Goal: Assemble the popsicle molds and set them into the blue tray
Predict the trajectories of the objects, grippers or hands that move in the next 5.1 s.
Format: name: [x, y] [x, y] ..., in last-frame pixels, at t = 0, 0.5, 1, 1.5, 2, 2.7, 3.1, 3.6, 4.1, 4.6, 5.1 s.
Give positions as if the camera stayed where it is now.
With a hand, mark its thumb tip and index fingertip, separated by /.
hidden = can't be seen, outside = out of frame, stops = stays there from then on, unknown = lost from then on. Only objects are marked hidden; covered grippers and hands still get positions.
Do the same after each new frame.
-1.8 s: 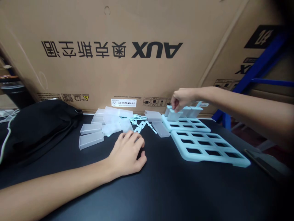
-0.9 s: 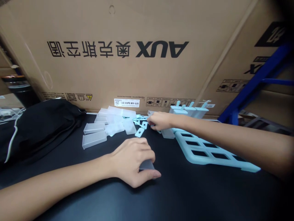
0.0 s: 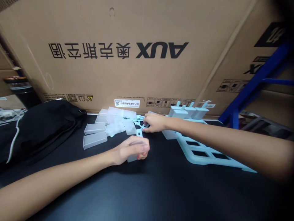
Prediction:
translucent mold cup: [136, 155] [139, 151] [136, 150] [135, 149] hidden hidden hidden hidden hidden hidden [173, 125]
blue slotted mold lid: hidden hidden [143, 139] [142, 142] [138, 145] [140, 150] [140, 150] [136, 150] [135, 149] [136, 146] [175, 114]
blue popsicle stick: hidden hidden hidden hidden hidden hidden hidden [140, 118] [135, 131] [138, 141] [180, 109]
left hand: [151, 149]/[142, 155] [149, 161]/[142, 157] [144, 155]/[143, 152] [143, 152]/[149, 150] [143, 151]/[141, 149] [145, 153]/[148, 153] [144, 155]/[148, 158] [143, 165]/[144, 157] [141, 163]/[142, 155] [141, 161]/[138, 153] [153, 166]/[155, 132]
right hand: [144, 131]/[147, 127] [154, 121]/[148, 116] [145, 136]/[146, 136] [140, 140]/[143, 133] [140, 139]/[146, 141] [150, 117]/[151, 119] [153, 128]/[149, 122] [142, 126]/[139, 123] [138, 139]/[136, 138] [143, 154]/[132, 145] [178, 115]/[173, 113]

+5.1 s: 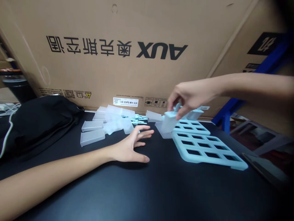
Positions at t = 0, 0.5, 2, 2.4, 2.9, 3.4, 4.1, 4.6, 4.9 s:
translucent mold cup: [169, 124] [188, 116] hidden hidden [187, 118] stops
blue slotted mold lid: [172, 114] [192, 109] hidden [189, 113] stops
blue popsicle stick: [177, 109] [197, 106] hidden hidden [192, 109] stops
translucent mold cup: [163, 131] [163, 131] [163, 131] [161, 136] [156, 132] [157, 138] [145, 145] [147, 147] [148, 147]
blue slotted mold lid: [137, 131] [137, 131] [137, 131] [145, 139] [149, 149] [146, 150] [150, 153] [152, 156] [153, 155]
left hand: [149, 163]/[152, 130] [149, 163]/[156, 150] [145, 156]/[147, 148] [146, 155]/[145, 149] [142, 149]/[146, 148] [145, 154]/[147, 146] [148, 156]/[142, 141] stops
right hand: [175, 115]/[170, 113] [196, 112]/[193, 109] [164, 120]/[164, 120] [155, 133]/[155, 129] [156, 138]/[153, 132] [162, 143]/[155, 138] [151, 151]/[148, 144] [151, 154]/[147, 145] [149, 156]/[147, 147]

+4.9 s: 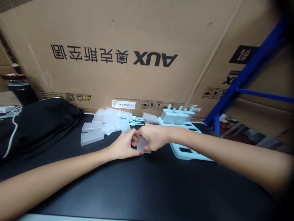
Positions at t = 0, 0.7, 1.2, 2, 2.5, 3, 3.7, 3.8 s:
translucent mold cup: [143, 144] [146, 142] [139, 146] [146, 145] [140, 144] [147, 141] [155, 137] [158, 138]
blue slotted mold lid: [147, 152] [145, 151] [140, 152] [140, 149] [131, 137] [144, 141] [158, 129] [158, 128]
blue popsicle stick: hidden hidden hidden hidden [155, 119] [155, 129] [164, 125] [160, 123]
left hand: [144, 154]/[139, 141] [143, 153]/[138, 147] [143, 153]/[140, 147] [141, 151]/[141, 146] [142, 139]/[140, 136] [153, 152]/[146, 135] [161, 136]/[153, 126] [159, 139]/[156, 124]
right hand: [145, 154]/[143, 146] [143, 122]/[142, 117] [148, 150]/[143, 148] [141, 127]/[139, 126] [154, 125]/[154, 124] [152, 139]/[152, 133] [158, 139]/[159, 133] [161, 135]/[160, 131]

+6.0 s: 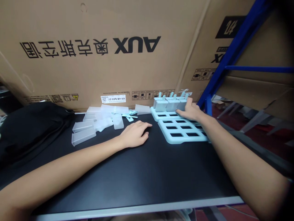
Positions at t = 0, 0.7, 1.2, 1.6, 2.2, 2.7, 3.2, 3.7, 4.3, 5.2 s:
translucent mold cup: [143, 109] [143, 109] [143, 109] [143, 109] [136, 108] [137, 120] [141, 126] [131, 132] [131, 134] [130, 131]
blue slotted mold lid: [130, 118] hidden hidden hidden hidden [127, 140] [129, 138] [133, 139] stops
blue popsicle stick: hidden hidden hidden [153, 129] [142, 138] [131, 123] [131, 123] hidden hidden hidden
left hand: [147, 133]/[152, 126] [147, 132]/[148, 127] [145, 132]/[143, 127] [148, 134]/[149, 133] [137, 143]/[140, 142] [130, 145]/[136, 142] [130, 144]/[133, 133] [131, 143]/[127, 130] [131, 143]/[130, 126] [131, 142]/[128, 130]

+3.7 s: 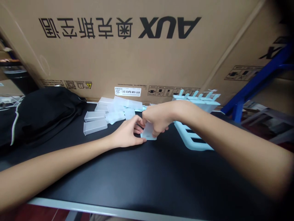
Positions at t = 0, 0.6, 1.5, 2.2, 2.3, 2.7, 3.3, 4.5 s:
translucent mold cup: [148, 130] [146, 132] [147, 129] [151, 127] [150, 128] [143, 131] [145, 133] [185, 110]
blue slotted mold lid: [149, 138] [148, 138] [149, 139] [137, 133] [135, 123] [146, 121] [146, 124] [190, 103]
blue popsicle stick: hidden hidden hidden hidden [152, 118] [149, 98] [149, 114] [194, 98]
left hand: [146, 142]/[143, 128] [146, 142]/[145, 123] [145, 141]/[144, 127] [147, 129]/[142, 122] [146, 128]/[139, 118] [147, 131]/[147, 121] [149, 135]/[147, 124] [144, 135]/[141, 129]
right hand: [157, 136]/[160, 132] [153, 136]/[152, 133] [145, 137]/[143, 129] [152, 121]/[148, 118] [153, 120]/[150, 117] [149, 96]/[148, 98] [153, 115]/[153, 115] [191, 105]/[191, 103]

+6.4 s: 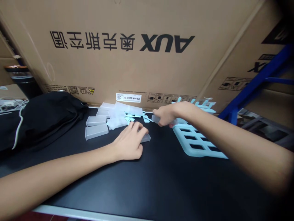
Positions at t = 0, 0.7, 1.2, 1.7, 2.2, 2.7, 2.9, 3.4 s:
translucent mold cup: [145, 138] [146, 144] [146, 146] [146, 147] [146, 146] [145, 144] [144, 142] hidden
translucent mold cup: hidden [147, 112] [152, 108] [138, 114] [140, 121] [150, 128] [155, 129] [161, 136]
blue slotted mold lid: [146, 119] [146, 119] [146, 119] [146, 119] [155, 128] [156, 140] [159, 143] [159, 143]
left hand: [138, 144]/[146, 136] [145, 150]/[150, 137] [144, 150]/[147, 142] [143, 150]/[147, 143] [143, 149]/[146, 141] [151, 149]/[148, 140] [152, 146]/[148, 137] [150, 146]/[151, 145]

